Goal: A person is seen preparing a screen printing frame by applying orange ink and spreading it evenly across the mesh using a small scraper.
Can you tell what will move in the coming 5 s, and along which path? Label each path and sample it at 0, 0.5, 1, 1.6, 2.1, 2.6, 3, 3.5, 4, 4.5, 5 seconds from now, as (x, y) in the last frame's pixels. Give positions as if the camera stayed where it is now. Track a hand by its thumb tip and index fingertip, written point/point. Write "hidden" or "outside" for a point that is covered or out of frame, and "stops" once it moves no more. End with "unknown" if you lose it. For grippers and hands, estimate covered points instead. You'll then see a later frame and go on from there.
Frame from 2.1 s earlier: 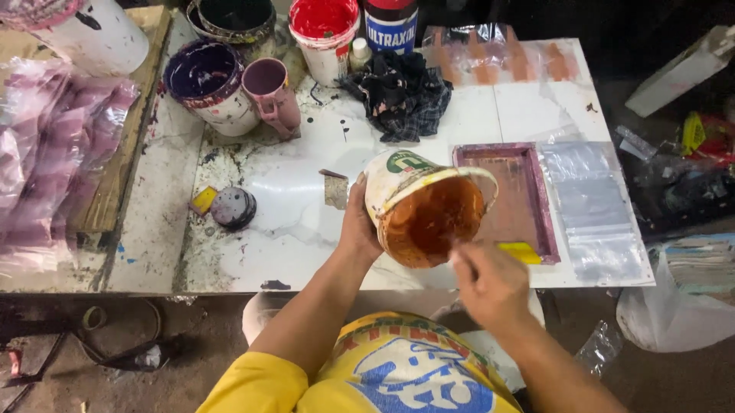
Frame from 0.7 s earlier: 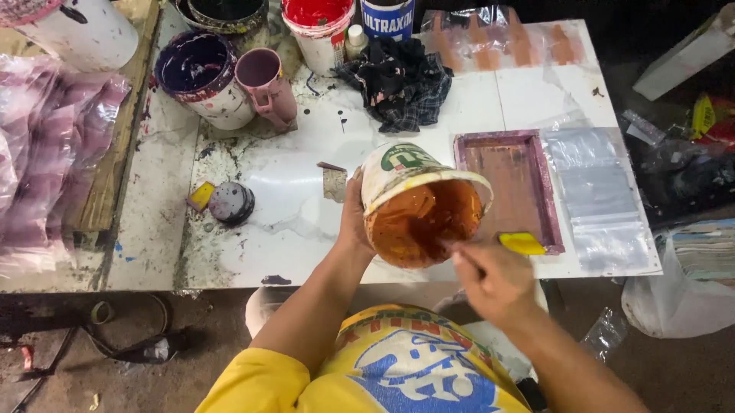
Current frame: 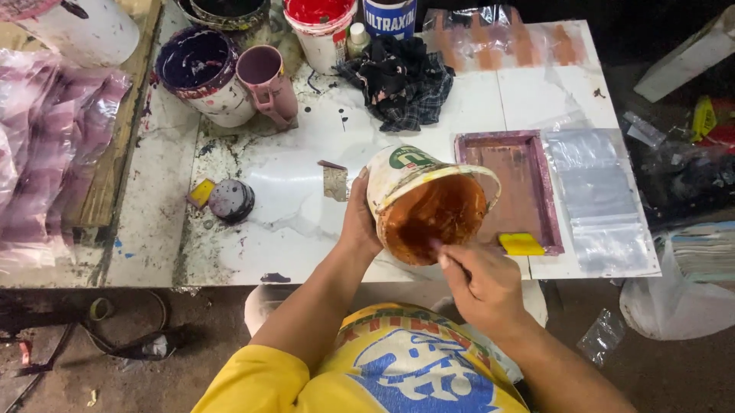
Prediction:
white bucket of orange ink: (427, 205) (425, 206) (423, 200) (415, 192) (410, 177) (425, 170) (422, 167) (390, 154) (386, 160) (386, 166) (388, 166)
pink stirring stick: (441, 248) (465, 216) (449, 241) (463, 226) (488, 193) (507, 182) (500, 179) (561, 168) (537, 180) (527, 181) (526, 177)
left hand: (364, 167)/(387, 163) (362, 164)/(387, 161) (364, 160)/(391, 157) (356, 161)/(388, 156) (350, 153)/(367, 149) (366, 147)/(378, 145) (363, 143)/(385, 143) (333, 146)/(360, 134) (328, 147)/(334, 144) (331, 151)/(338, 146) (335, 153)/(340, 148)
right hand: (441, 251)/(438, 248) (486, 236)/(480, 233) (460, 254)/(460, 252) (483, 249)/(482, 239) (560, 215)/(554, 212) (577, 202)/(568, 200) (569, 200)/(561, 196) (632, 200)/(622, 202) (572, 195)/(569, 196) (558, 192)/(551, 193) (557, 191)/(551, 193)

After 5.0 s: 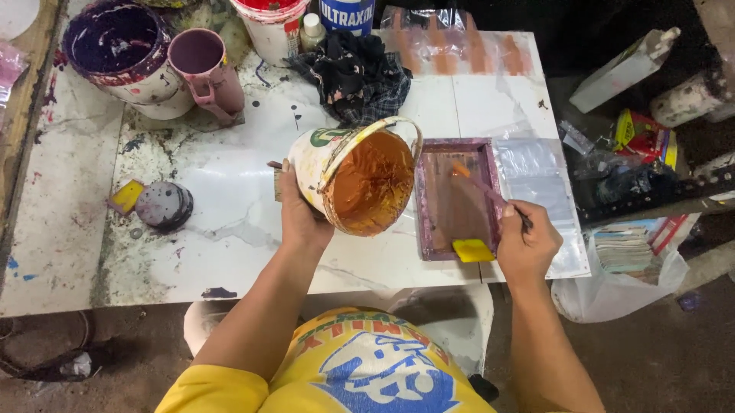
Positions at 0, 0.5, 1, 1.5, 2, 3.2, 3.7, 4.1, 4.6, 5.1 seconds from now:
white bucket of orange ink: (353, 178) (357, 179) (367, 177) (381, 180) (351, 183) (268, 86) (272, 95) stops
pink stirring stick: (489, 193) (511, 195) (531, 190) (435, 221) (294, 87) stops
small yellow scraper: (473, 250) (473, 250) (473, 250) (473, 250) (473, 250) (473, 250) (473, 250) (465, 253) (462, 236) (463, 227)
left hand: (293, 160)/(298, 151) (297, 161)/(306, 155) (306, 159)/(325, 160) (310, 157)/(340, 154) (272, 158)/(326, 151) (239, 124)/(244, 118) (366, 225)/(364, 200) (449, 257)/(429, 209) stops
right hand: (515, 205)/(509, 206) (548, 213)/(544, 212) (579, 221)/(570, 223) (465, 224)/(463, 223) (402, 208)/(392, 188) (305, 128)/(309, 105) (405, 272)/(401, 253) (468, 270)/(467, 247) (470, 236)/(472, 241) (470, 231)/(470, 232)

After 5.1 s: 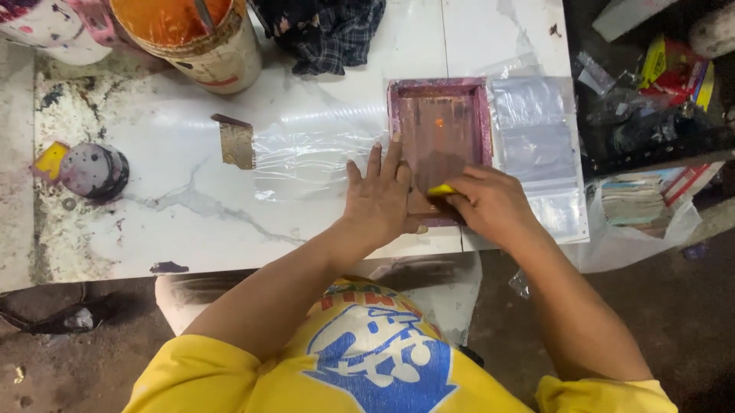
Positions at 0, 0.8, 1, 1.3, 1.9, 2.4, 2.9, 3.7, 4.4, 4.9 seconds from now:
small yellow scraper: (442, 190) (460, 208) (455, 137) (451, 97) (442, 109) (439, 122) (441, 110) (441, 115) (436, 107) (436, 139)
right hand: (450, 195)/(450, 196) (466, 196)/(469, 206) (465, 143)/(469, 145) (455, 103)/(462, 104) (451, 117)/(459, 121) (449, 120)/(453, 129) (449, 110)/(456, 109) (450, 116)/(456, 119) (447, 108)/(451, 113) (441, 137)/(450, 147)

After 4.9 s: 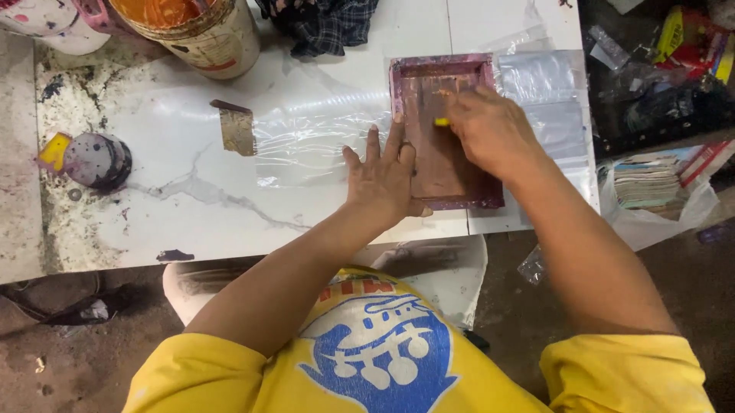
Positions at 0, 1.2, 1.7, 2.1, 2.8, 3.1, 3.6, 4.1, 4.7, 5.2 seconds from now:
small yellow scraper: (443, 122) (441, 92) (444, 178) (448, 84) (442, 180) (452, 127) (455, 76) (444, 174) (449, 76) (437, 103)
right hand: (448, 119)/(458, 129) (450, 92)/(457, 100) (458, 180)/(462, 188) (460, 88)/(462, 90) (459, 184)/(459, 190) (463, 135)/(468, 133) (465, 78)/(472, 84) (459, 180)/(459, 183) (458, 79)/(462, 82) (441, 106)/(451, 112)

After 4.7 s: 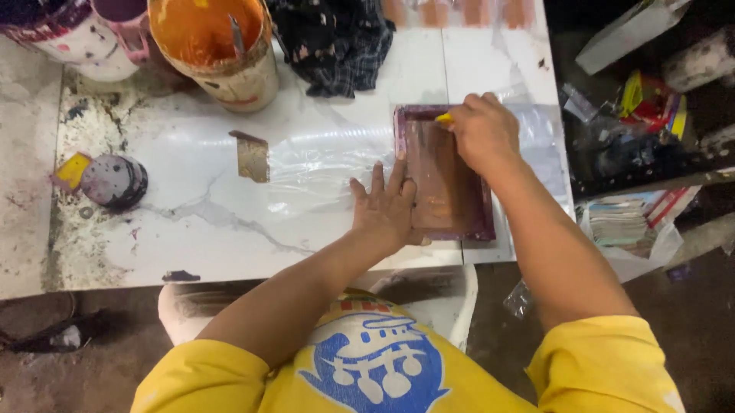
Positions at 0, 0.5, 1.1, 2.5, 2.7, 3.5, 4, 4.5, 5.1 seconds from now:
small yellow scraper: (444, 118) (434, 141) (444, 200) (440, 186) (444, 220) (441, 129) (441, 122) (444, 215) (441, 131)
right hand: (453, 121)/(456, 124) (438, 144)/(447, 149) (455, 200)/(457, 203) (451, 191)/(453, 194) (458, 227)/(461, 230) (447, 135)/(449, 130) (450, 125)/(448, 125) (457, 219)/(456, 220) (444, 138)/(448, 133)

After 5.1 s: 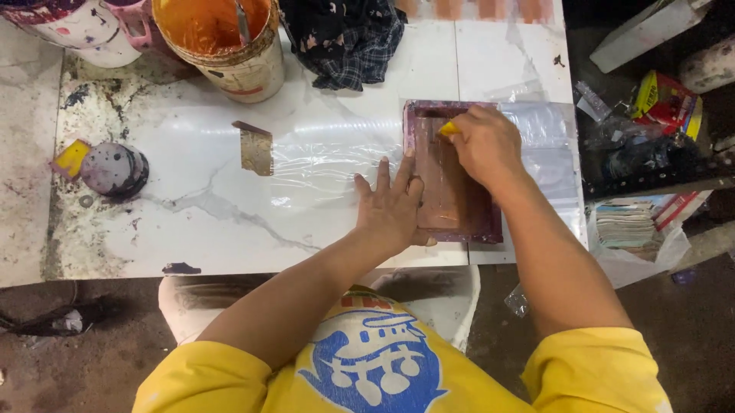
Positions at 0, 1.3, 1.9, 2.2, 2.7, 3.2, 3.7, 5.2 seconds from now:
small yellow scraper: (449, 128) (444, 224) (456, 122) (455, 126) (448, 140) (451, 217) (452, 129) (463, 152)
right hand: (453, 136)/(457, 131) (457, 229)/(462, 235) (459, 130)/(463, 126) (459, 132)/(462, 129) (451, 147)/(453, 140) (457, 221)/(465, 224) (457, 133)/(458, 129) (468, 162)/(470, 153)

